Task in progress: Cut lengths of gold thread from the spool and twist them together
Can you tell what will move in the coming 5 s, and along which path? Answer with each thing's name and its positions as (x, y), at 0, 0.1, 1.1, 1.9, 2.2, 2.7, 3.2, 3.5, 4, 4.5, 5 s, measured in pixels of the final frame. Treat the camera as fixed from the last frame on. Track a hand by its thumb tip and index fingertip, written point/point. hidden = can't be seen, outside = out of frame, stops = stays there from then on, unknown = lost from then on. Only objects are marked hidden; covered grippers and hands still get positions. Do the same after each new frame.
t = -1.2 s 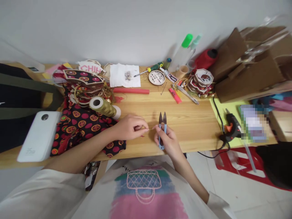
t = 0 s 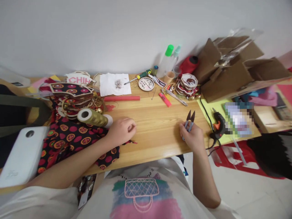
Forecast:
blue-handled thread snips: (188, 125) (188, 124) (188, 123) (192, 124) (198, 127) (207, 133) (180, 144) (155, 148) (148, 141) stops
right hand: (181, 125)/(183, 130) (180, 124)/(183, 130) (180, 124)/(180, 128) (183, 121)/(184, 127) (196, 120)/(191, 122) (215, 127)/(200, 129) (179, 134)/(175, 142) (150, 140)/(150, 153) (143, 132)/(144, 144) stops

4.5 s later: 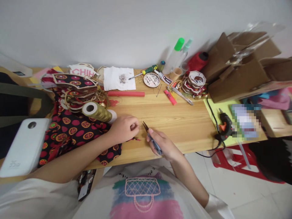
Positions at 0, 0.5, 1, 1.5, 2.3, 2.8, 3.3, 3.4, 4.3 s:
blue-handled thread snips: (152, 139) (152, 139) (152, 139) (152, 140) (158, 150) (161, 149) (163, 152) (168, 145) (193, 129)
left hand: (135, 126)/(135, 130) (135, 127)/(135, 130) (135, 127)/(135, 130) (135, 127)/(135, 130) (147, 130)/(145, 133) (145, 130)/(139, 136) (144, 129)/(139, 135) (144, 130)/(139, 135) (143, 127)/(138, 133)
right hand: (149, 128)/(148, 141) (148, 128)/(148, 141) (147, 129)/(148, 141) (148, 129)/(149, 142) (156, 141)/(154, 156) (161, 138)/(156, 153) (163, 144)/(160, 156) (171, 142)/(164, 151) (183, 126)/(181, 132)

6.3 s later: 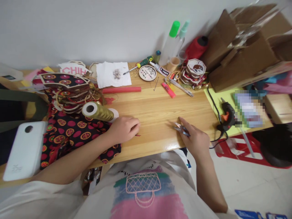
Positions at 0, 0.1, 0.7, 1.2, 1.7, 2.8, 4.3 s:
blue-handled thread snips: (182, 130) (183, 130) (173, 136) (159, 145) (152, 139) stops
right hand: (182, 129)/(180, 119) (183, 129)/(180, 118) (171, 143)/(166, 134) (157, 135)/(152, 146) (150, 130)/(147, 141) stops

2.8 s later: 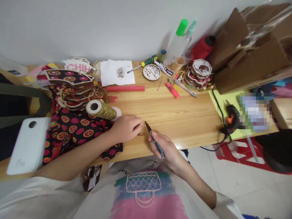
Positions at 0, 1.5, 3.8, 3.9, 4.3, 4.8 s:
blue-handled thread snips: (155, 140) (155, 140) (168, 154) (173, 153) (216, 147) (197, 127)
gold thread strand: (144, 123) (144, 123) hidden hidden hidden (178, 128)
right hand: (153, 131)/(150, 142) (152, 131)/(151, 142) (170, 153)/(160, 152) (177, 154)/(165, 151) (206, 152)/(200, 149) (182, 132)/(178, 128)

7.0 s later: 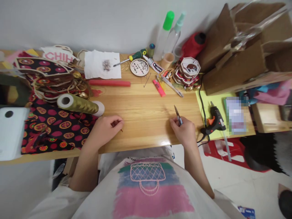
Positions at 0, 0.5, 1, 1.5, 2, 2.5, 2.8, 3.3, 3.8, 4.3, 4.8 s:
blue-handled thread snips: (178, 117) (180, 116) (187, 116) (158, 135) (137, 137) (135, 136) stops
right hand: (171, 120)/(173, 123) (171, 120)/(173, 121) (179, 114)/(178, 119) (157, 134)/(154, 140) (133, 127)/(133, 141) (130, 125)/(131, 139) stops

